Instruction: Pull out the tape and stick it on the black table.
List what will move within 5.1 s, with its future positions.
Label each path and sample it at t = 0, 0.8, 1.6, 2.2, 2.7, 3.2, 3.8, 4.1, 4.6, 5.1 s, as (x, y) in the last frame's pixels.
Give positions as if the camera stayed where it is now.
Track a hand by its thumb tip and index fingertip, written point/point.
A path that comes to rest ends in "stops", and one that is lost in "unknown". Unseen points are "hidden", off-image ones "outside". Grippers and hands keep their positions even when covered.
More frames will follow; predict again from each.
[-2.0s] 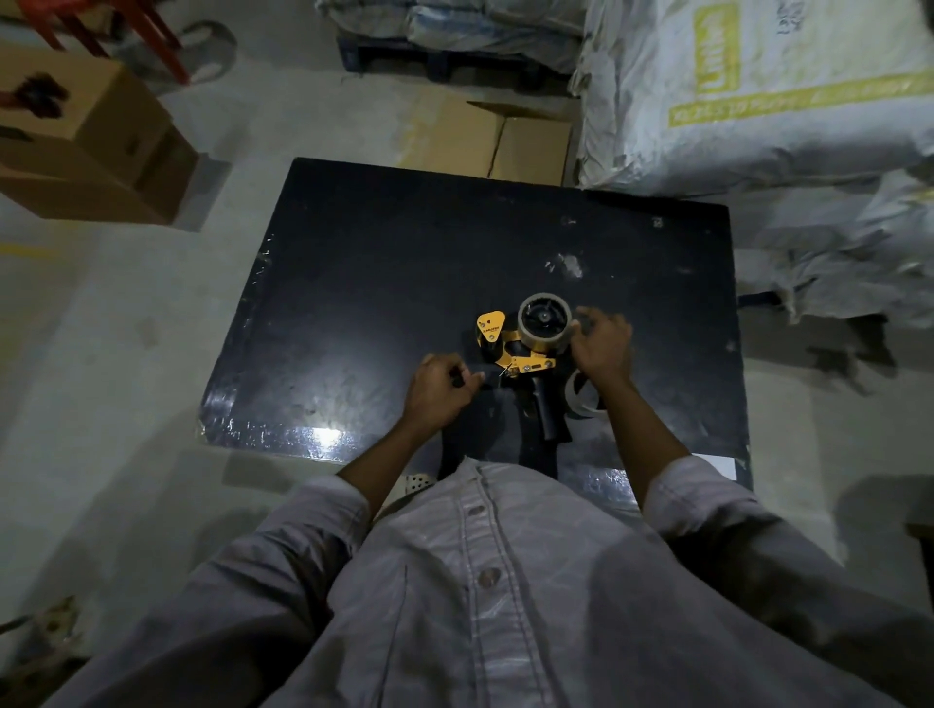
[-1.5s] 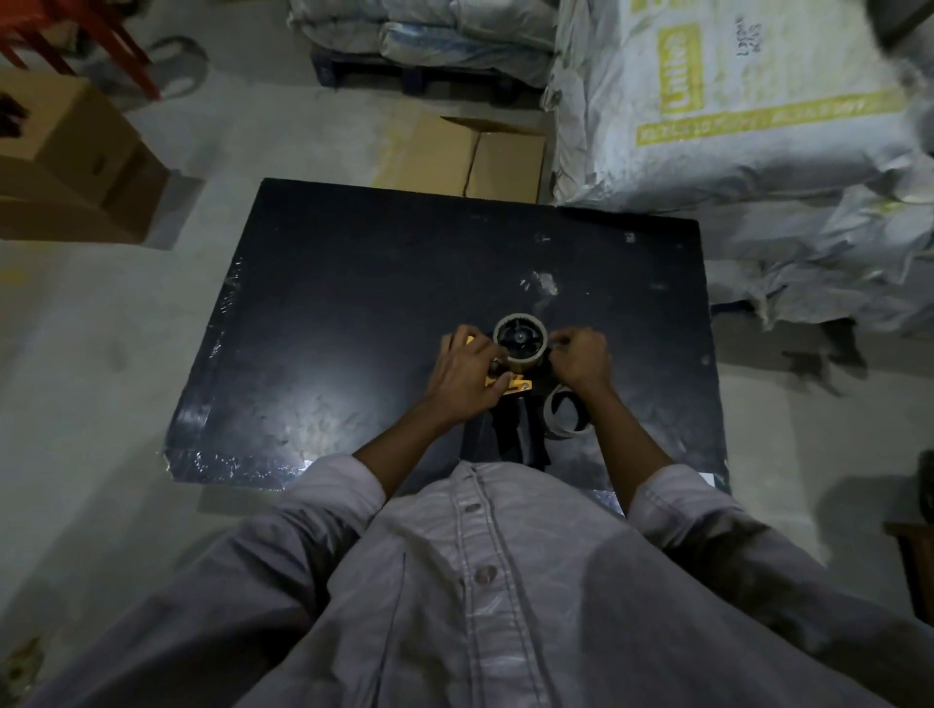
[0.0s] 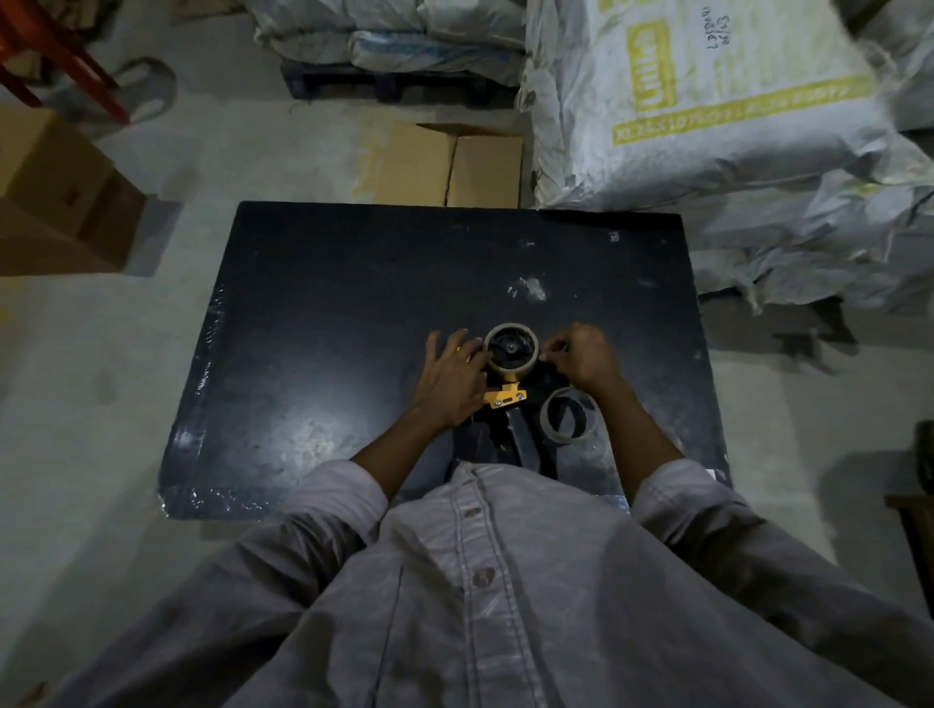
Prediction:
yellow tape dispenser with tape roll: (504, 377) (502, 377) (498, 380) (492, 382) (487, 381) (484, 381) (469, 388) (468, 385) (465, 388) (465, 402)
left hand: (481, 373)/(481, 355) (501, 377)/(503, 377) (485, 374)/(474, 384) (444, 406)/(451, 402) (428, 383)/(434, 382) (426, 397)/(430, 394) (413, 417)/(423, 414) (411, 418)/(425, 414) (411, 421)/(422, 416) (415, 388)/(433, 434)
right hand: (543, 355)/(546, 353) (504, 374)/(510, 385) (511, 420)/(542, 407) (503, 413)/(532, 428) (497, 417)/(535, 434) (467, 417)/(516, 383) (462, 410)/(519, 386) (462, 408)/(522, 381) (464, 415)/(523, 399) (470, 451)/(480, 456)

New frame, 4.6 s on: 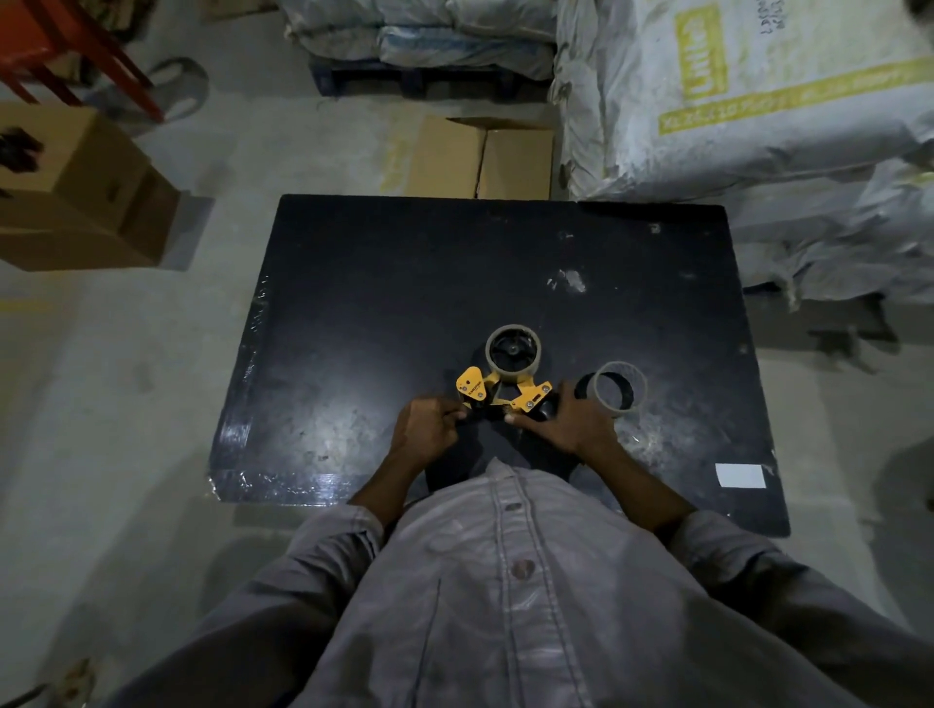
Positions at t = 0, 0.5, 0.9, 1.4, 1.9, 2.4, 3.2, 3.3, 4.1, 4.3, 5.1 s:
yellow tape dispenser with tape roll: (505, 380) (506, 392) (507, 394) (508, 394) (509, 395) (510, 394) (509, 395) (511, 394) (529, 371) (535, 371) (482, 415)
strip of clear tape: hidden hidden hidden hidden hidden hidden hidden hidden (450, 402) (445, 392) (414, 368)
left hand: (450, 411)/(461, 407) (457, 379)/(473, 424) (443, 378)/(461, 413) (431, 383)/(467, 414) (472, 397)/(472, 412) (476, 404)/(472, 406) (448, 432)/(455, 424) (446, 432)/(455, 425) (404, 404)/(411, 397) (409, 388)/(399, 368) (403, 346)/(401, 313)
right hand: (507, 406)/(563, 391) (512, 441)/(521, 447) (515, 442)/(534, 451) (515, 441)/(526, 444) (516, 441)/(531, 446) (514, 443)/(529, 446) (538, 382)/(520, 430) (536, 385)/(526, 428) (553, 372)/(554, 427) (560, 376)/(556, 431) (493, 443)/(491, 478)

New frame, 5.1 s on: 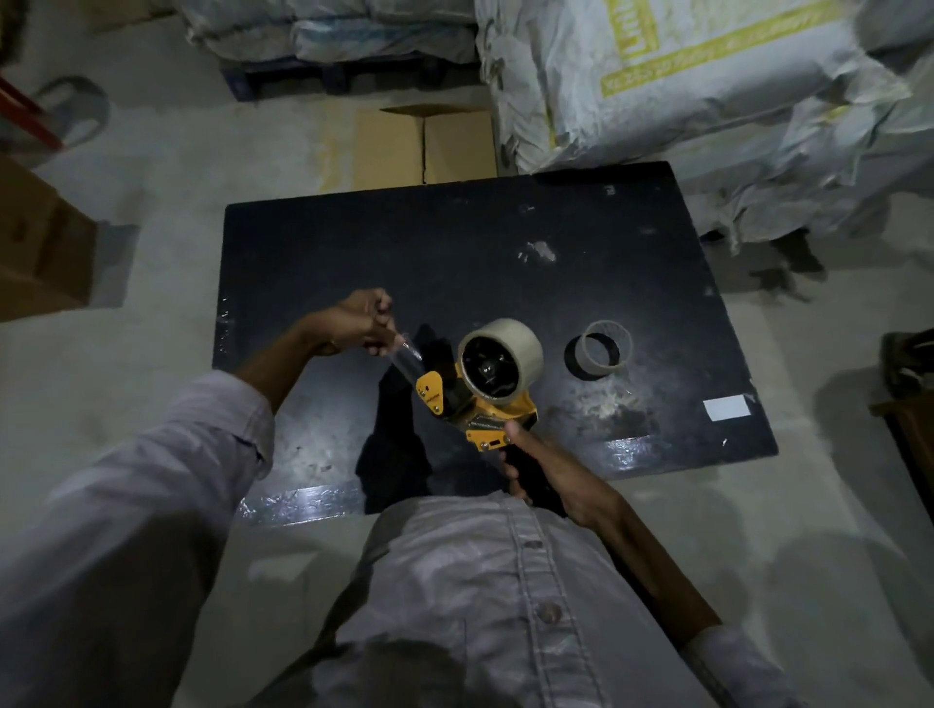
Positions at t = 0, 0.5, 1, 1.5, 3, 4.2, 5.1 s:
yellow tape dispenser with tape roll: (486, 391) (468, 415) (476, 388) (474, 357) (475, 349) (532, 444) (548, 452)
strip of clear tape: (407, 358) (425, 349) (440, 327) (446, 302) (445, 303) (464, 340) (471, 355)
left hand: (388, 339)/(381, 306) (407, 333)/(409, 306) (424, 316)/(429, 288) (433, 290)/(441, 267) (426, 337)/(451, 295) (480, 411)/(506, 388) (469, 458)/(486, 403)
right hand: (504, 416)/(504, 452) (472, 461)/(481, 448) (475, 422)/(485, 415) (468, 389)/(484, 402) (488, 373)/(489, 406) (547, 477)/(553, 515) (563, 488)/(564, 520)

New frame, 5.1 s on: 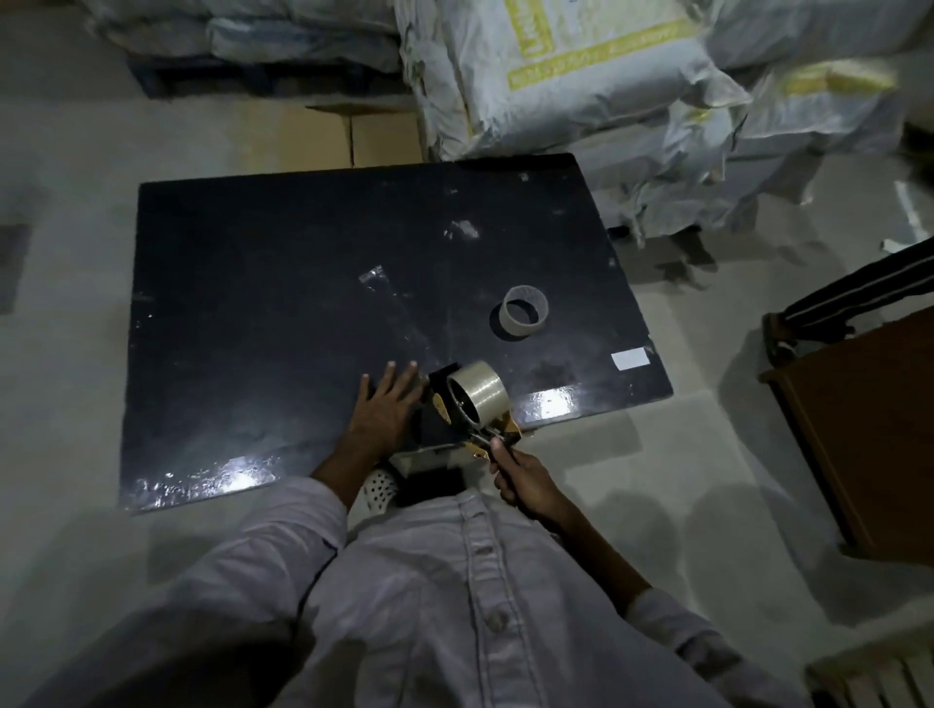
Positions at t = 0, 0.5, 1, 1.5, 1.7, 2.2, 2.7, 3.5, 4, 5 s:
yellow tape dispenser with tape roll: (477, 403) (469, 409) (512, 468) (517, 466) (516, 469) (519, 462) (526, 493) (552, 489) (516, 471) (515, 327)
strip of clear tape: (401, 317) (403, 320) (426, 356) stops
left hand: (406, 425)/(420, 371) (403, 467)/(415, 408) (444, 519)/(428, 455) (456, 528)/(440, 466) (453, 533)/(435, 470) (447, 530)/(423, 471) (442, 544)/(421, 487) (455, 562)/(439, 502) (439, 526)/(419, 470) (410, 434)/(376, 375)
right hand: (492, 433)/(495, 466) (490, 439)/(487, 469) (536, 502)/(528, 526) (539, 501)/(534, 530) (538, 503)/(533, 532) (536, 495)/(530, 532) (543, 528)/(540, 563) (561, 521)/(552, 564) (539, 508)/(533, 531) (518, 365)/(541, 373)

